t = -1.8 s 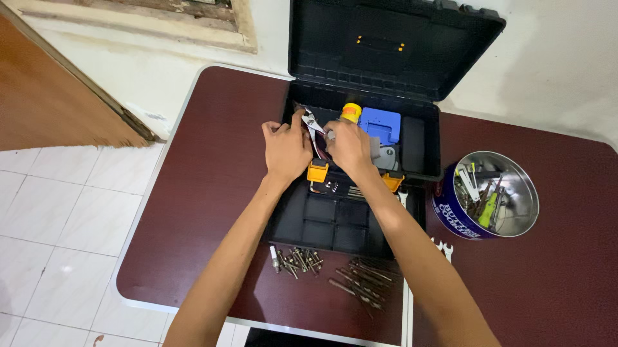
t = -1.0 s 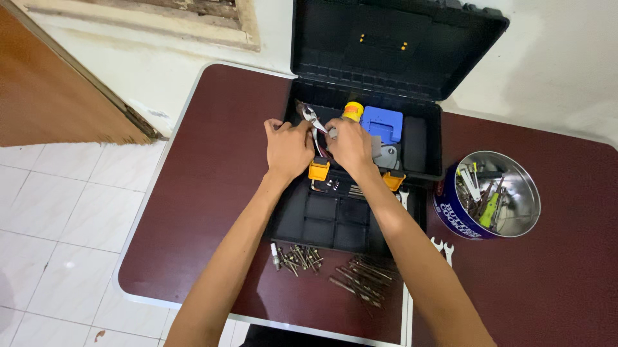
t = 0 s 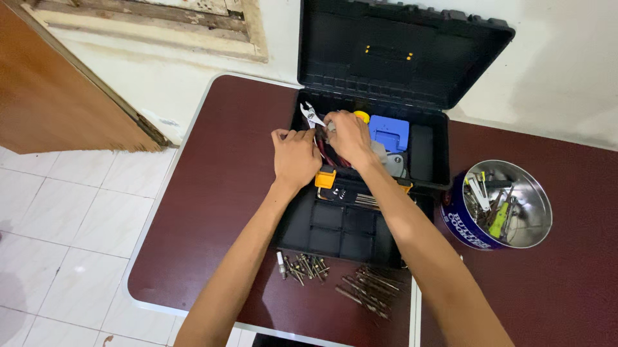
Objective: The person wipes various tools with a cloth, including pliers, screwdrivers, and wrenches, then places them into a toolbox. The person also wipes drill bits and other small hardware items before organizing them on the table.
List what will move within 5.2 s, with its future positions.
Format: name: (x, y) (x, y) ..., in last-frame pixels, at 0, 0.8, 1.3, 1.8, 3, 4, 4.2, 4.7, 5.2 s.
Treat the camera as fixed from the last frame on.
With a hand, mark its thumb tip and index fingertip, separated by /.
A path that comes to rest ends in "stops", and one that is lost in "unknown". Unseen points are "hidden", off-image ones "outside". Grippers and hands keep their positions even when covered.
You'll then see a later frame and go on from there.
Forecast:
silver slip-joint pliers: (315, 121) (311, 119) (311, 119) (312, 118) (312, 123) (319, 130) (321, 131) stops
grey cloth with blue patch: (331, 127) (330, 122) (331, 122) (333, 121) (332, 125) (336, 130) (335, 132) (335, 137) (346, 133)
right hand: (330, 132)/(327, 123) (325, 127)/(323, 121) (325, 126)/(323, 120) (328, 124)/(325, 118) (327, 129)/(325, 122) (335, 137)/(331, 128) (336, 137)/(332, 131) (339, 141)/(333, 136) (338, 139)/(338, 130)

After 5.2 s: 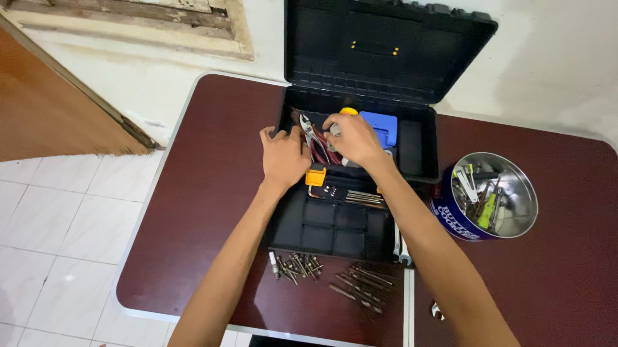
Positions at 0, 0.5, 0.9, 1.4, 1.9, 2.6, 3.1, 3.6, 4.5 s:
grey cloth with blue patch: (335, 130) (396, 154) (446, 213) (497, 244) (497, 254) (468, 251) (417, 260) (472, 313) (512, 297)
left hand: (304, 144)/(301, 136) (327, 158)/(334, 150) (399, 215)/(405, 195) (441, 243)/(438, 238) (461, 239)/(470, 214) (389, 228)/(400, 222) (356, 231)/(364, 225) (437, 264)/(445, 260) (450, 263)/(462, 260)
right hand: (327, 137)/(326, 128) (391, 156)/(400, 123) (452, 211)/(472, 177) (511, 240)/(552, 221) (482, 259)/(502, 237) (466, 262)/(476, 231) (409, 238)/(414, 248) (493, 282)/(495, 271) (483, 290)/(492, 286)

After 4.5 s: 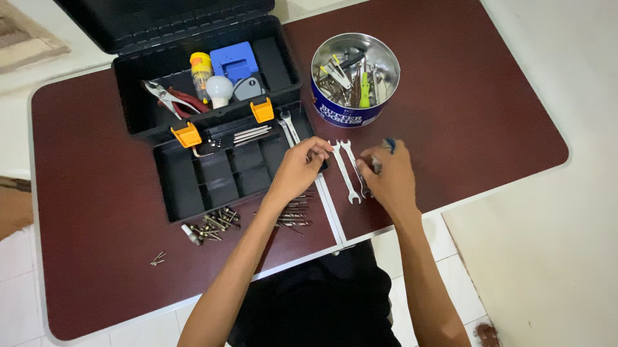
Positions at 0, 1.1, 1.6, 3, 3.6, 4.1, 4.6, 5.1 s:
grey cloth with blue patch: (381, 156) (325, 183) (341, 163) (363, 65) (362, 70) (373, 69) (362, 73) (377, 65)
lime-green screwdriver: (365, 86) (365, 86) (365, 86) (365, 86) (365, 86) (365, 86) (357, 86) (363, 67)
left hand: (322, 156)/(331, 148) (277, 200)/(280, 189) (287, 181)/(291, 168) (312, 116)/(316, 79) (309, 119)/(317, 79) (322, 99)/(322, 87) (333, 85)/(328, 77) (332, 85)/(332, 69)
right hand: (359, 164)/(365, 156) (311, 183)/(309, 175) (328, 161)/(325, 150) (358, 63)/(362, 56) (348, 57)/(347, 55) (366, 63)/(371, 60) (351, 87)/(359, 66) (357, 67)/(370, 48)

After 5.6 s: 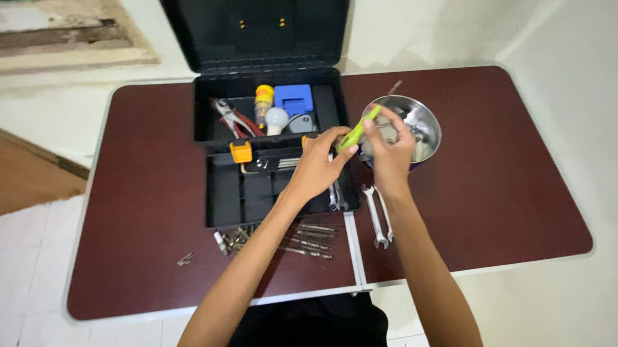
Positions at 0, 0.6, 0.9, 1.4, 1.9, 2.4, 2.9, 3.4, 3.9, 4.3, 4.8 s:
grey cloth with blue patch: (379, 138) (322, 153) (326, 160) (317, 163) (288, 167) (265, 129) (266, 133) (247, 133) (246, 135) (274, 124) (383, 146)
lime-green screwdriver: (363, 125) (296, 154) (299, 158) (294, 166) (267, 151) (252, 102) (247, 110) (211, 118) (210, 127) (214, 123) (214, 123)
left hand: (355, 148)/(350, 131) (289, 169)/(285, 155) (287, 176)/(284, 159) (288, 183)/(281, 167) (262, 173)/(252, 162) (213, 148)/(203, 130) (204, 130)/(205, 114) (176, 137)/(171, 108) (179, 135)/(169, 110) (186, 132)/(182, 112) (295, 129)/(303, 115)
right hand: (367, 122)/(371, 107) (320, 141)/(317, 127) (330, 139)/(328, 134) (311, 144)/(313, 139) (267, 147)/(264, 140) (245, 97)/(249, 95) (232, 106)/(242, 103) (197, 112)/(212, 104) (202, 119)/(205, 111) (262, 85)/(264, 90) (393, 92)/(390, 93)

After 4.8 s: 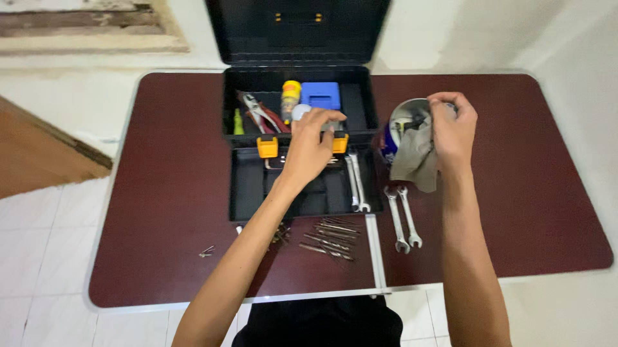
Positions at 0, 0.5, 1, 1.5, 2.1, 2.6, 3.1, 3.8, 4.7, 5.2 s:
grey cloth with blue patch: (416, 154) (440, 181) (436, 182) (434, 184) (433, 181) (445, 179) (430, 172) (411, 176) (405, 177) (398, 188)
slim black screwdriver: (411, 124) (411, 124) (412, 121) (413, 127) (423, 123) (451, 126) (396, 151) (380, 156) (373, 164) (371, 160)
left hand: (331, 131)/(341, 118) (395, 151)/(408, 125) (402, 137)/(407, 123) (402, 136)/(407, 123) (398, 138)/(403, 126) (407, 145)/(413, 128) (382, 157)/(388, 146) (369, 154)/(366, 150) (359, 164)/(362, 163) (351, 164)/(355, 163)
right hand: (432, 100)/(429, 101) (428, 139)/(425, 122) (428, 146)/(426, 114) (422, 138)/(430, 126) (430, 129)/(438, 122) (462, 136)/(469, 128) (411, 160)/(416, 149) (393, 165)/(395, 157) (385, 170)/(389, 161) (392, 165)/(393, 155)

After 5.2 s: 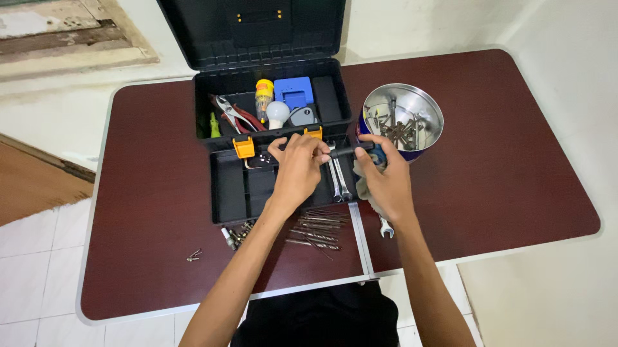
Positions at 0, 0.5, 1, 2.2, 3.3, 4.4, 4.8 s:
grey cloth with blue patch: (368, 175) (370, 172) (383, 165) (390, 154) (397, 165) (382, 175) (361, 175)
slim black screwdriver: (345, 151) (344, 153) (346, 145) (352, 152) (356, 160) (342, 167) (341, 171)
left hand: (322, 157)/(326, 155) (323, 170)/(329, 145) (336, 159)/(335, 148) (337, 163)/(339, 153) (337, 168)/(343, 158) (330, 172)/(334, 167) (342, 176)/(344, 172)
right hand: (358, 153)/(360, 143) (357, 156)/(358, 146) (387, 155)/(402, 124) (388, 154)/(415, 126) (414, 150)/(413, 139) (375, 166)/(388, 135) (345, 187)/(357, 138)

